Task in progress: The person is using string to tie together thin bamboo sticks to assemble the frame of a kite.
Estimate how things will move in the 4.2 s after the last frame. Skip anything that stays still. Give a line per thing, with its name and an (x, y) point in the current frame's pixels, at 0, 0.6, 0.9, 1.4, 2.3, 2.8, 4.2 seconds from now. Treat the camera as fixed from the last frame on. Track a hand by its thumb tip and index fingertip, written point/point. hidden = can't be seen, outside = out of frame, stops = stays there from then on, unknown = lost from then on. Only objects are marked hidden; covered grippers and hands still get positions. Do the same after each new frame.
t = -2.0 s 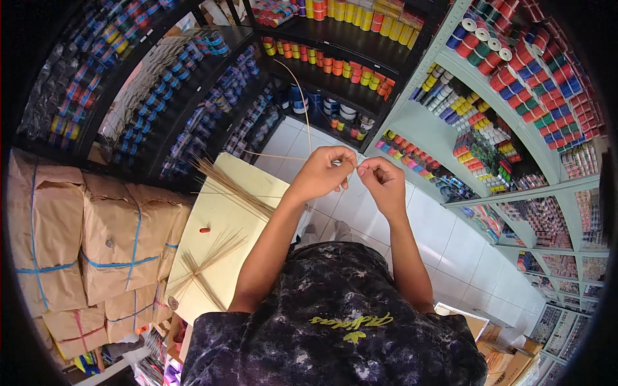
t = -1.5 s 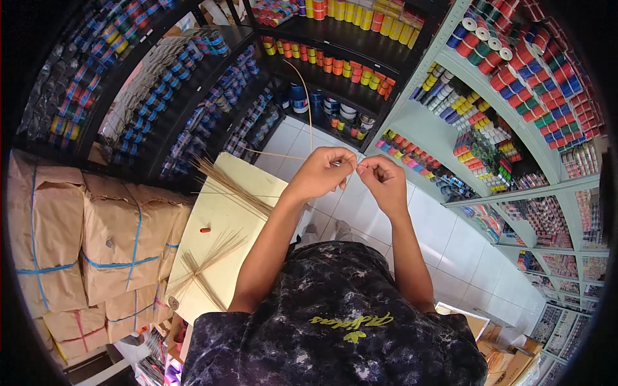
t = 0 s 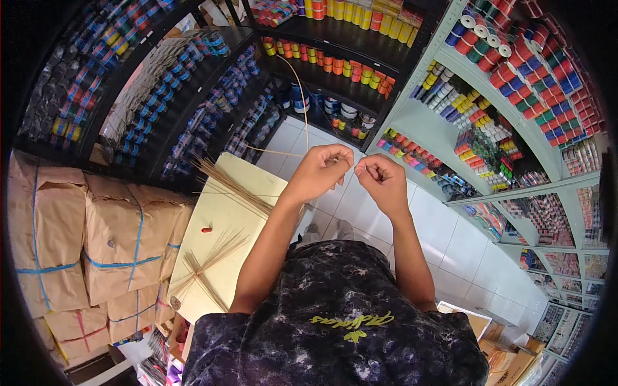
crossed bamboo kite frame: (308, 156) (310, 157) (310, 157) (305, 159) (301, 164) (297, 161) (293, 158)
left hand: (350, 163)/(353, 167) (351, 167)/(354, 171) (352, 169)/(353, 174) (352, 163)/(355, 165) (348, 168)/(350, 173) (342, 168)/(344, 171) (338, 173)/(341, 172)

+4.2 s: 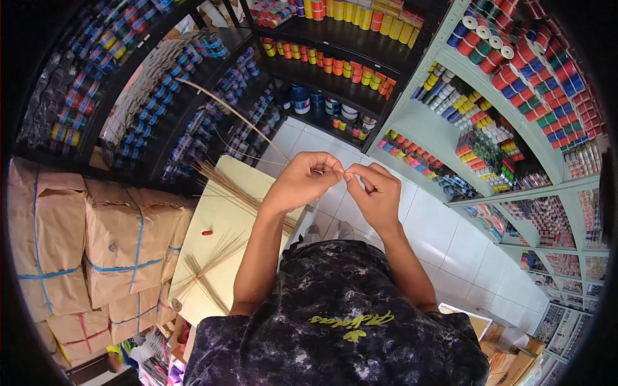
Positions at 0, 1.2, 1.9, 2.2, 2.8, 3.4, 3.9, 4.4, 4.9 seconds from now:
left hand: (337, 179)/(340, 178) (333, 163)/(337, 165) (336, 169)/(337, 169) (335, 162)/(335, 162) (339, 165)/(340, 165) (337, 163)/(338, 162) (340, 166)/(341, 168) (329, 165)/(331, 163) (335, 176)/(336, 173)

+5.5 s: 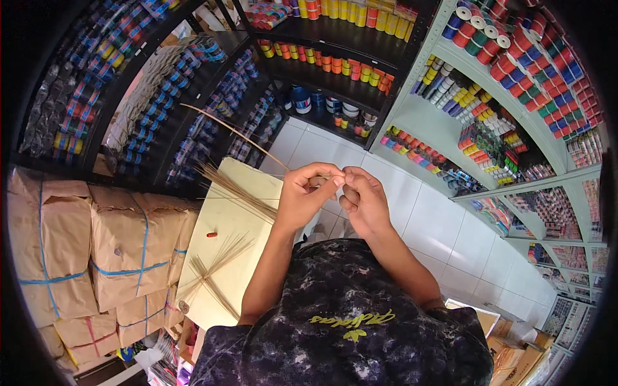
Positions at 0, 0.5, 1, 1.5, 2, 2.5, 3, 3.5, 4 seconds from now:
left hand: (341, 180)/(341, 175) (325, 166)/(327, 162) (334, 175)/(336, 173) (333, 180)/(335, 175) (336, 179)/(338, 173) (336, 178)/(338, 173) (336, 180)/(340, 175) (336, 178)/(337, 175) (330, 174)/(334, 172)

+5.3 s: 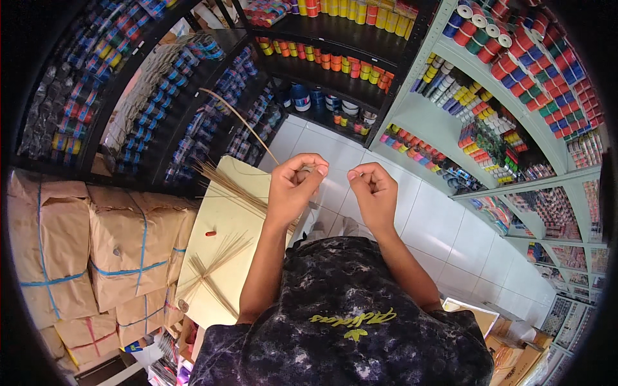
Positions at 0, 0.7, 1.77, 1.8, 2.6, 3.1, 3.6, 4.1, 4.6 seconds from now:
crossed bamboo kite frame: (283, 171) (295, 171) (295, 177) (295, 177) (290, 177) (294, 178) (281, 168) (289, 156) (296, 154)
thin string: (338, 172) (335, 175) (341, 177) (341, 178) (337, 178) (344, 175) (313, 152) (311, 125) (263, 194)
left hand: (324, 168)/(325, 166) (330, 176)/(332, 173) (336, 182)/(340, 169) (336, 182)/(340, 170) (327, 172)/(330, 170) (333, 178)/(337, 177) (313, 151)/(317, 150) (313, 124)/(315, 123) (272, 144)/(267, 137)
right hand: (350, 174)/(351, 175) (340, 176)/(336, 178) (346, 180)/(343, 180) (346, 180)/(343, 181) (348, 182)/(345, 182) (351, 173)/(349, 175) (362, 173)/(364, 159) (325, 208)/(319, 197) (340, 192)/(330, 192)

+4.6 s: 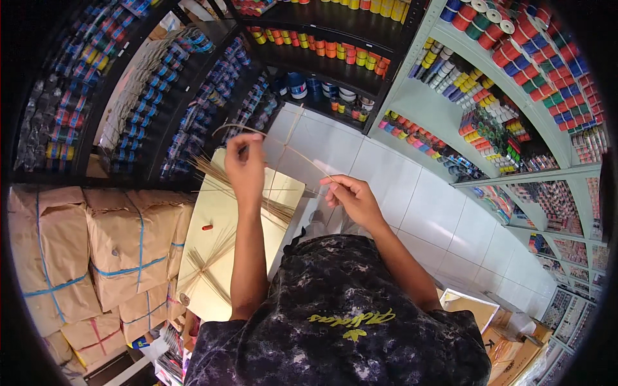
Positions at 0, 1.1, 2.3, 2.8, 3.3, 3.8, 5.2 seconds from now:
crossed bamboo kite frame: (286, 146) (249, 106) (316, 138) (323, 148) (323, 144) (319, 143) (310, 146)
thin string: (253, 189) (282, 189) (285, 178) (225, 197) (298, 191) (298, 192) (294, 195)
left hand: (260, 137)/(256, 130) (246, 101)/(251, 108) (319, 133)/(318, 142) (322, 142)/(323, 150) (322, 139)/(324, 147) (320, 140)/(320, 148) (313, 141)/(312, 151)
right hand: (333, 185)/(322, 184) (348, 206)/(342, 209) (305, 190)/(293, 184) (328, 133)/(308, 126) (354, 181)/(347, 167) (358, 188)/(357, 174) (346, 198)/(353, 164)

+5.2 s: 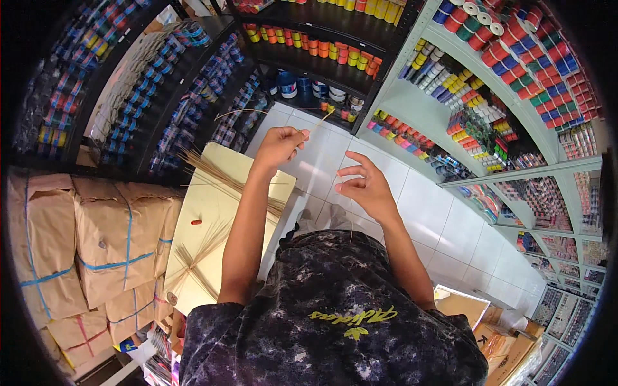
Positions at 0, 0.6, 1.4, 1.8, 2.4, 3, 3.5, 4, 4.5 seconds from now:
crossed bamboo kite frame: (304, 137) (301, 137) (279, 131) (257, 124) (288, 123) (284, 125) (275, 122) (280, 126) (294, 133)
left hand: (308, 132)/(306, 143) (302, 133)/(298, 144) (279, 127)/(277, 135) (257, 119)/(255, 130) (290, 120)/(286, 129) (285, 120)/(280, 130) (275, 118)/(272, 128) (280, 121)/(279, 129) (295, 129)/(291, 138)
right hand: (340, 188)/(347, 156) (349, 185)/(348, 159) (386, 172)/(378, 149) (411, 179)/(405, 160) (329, 196)/(318, 191) (344, 196)/(340, 197) (344, 206)/(343, 207) (350, 205)/(350, 206) (344, 191)/(346, 192)

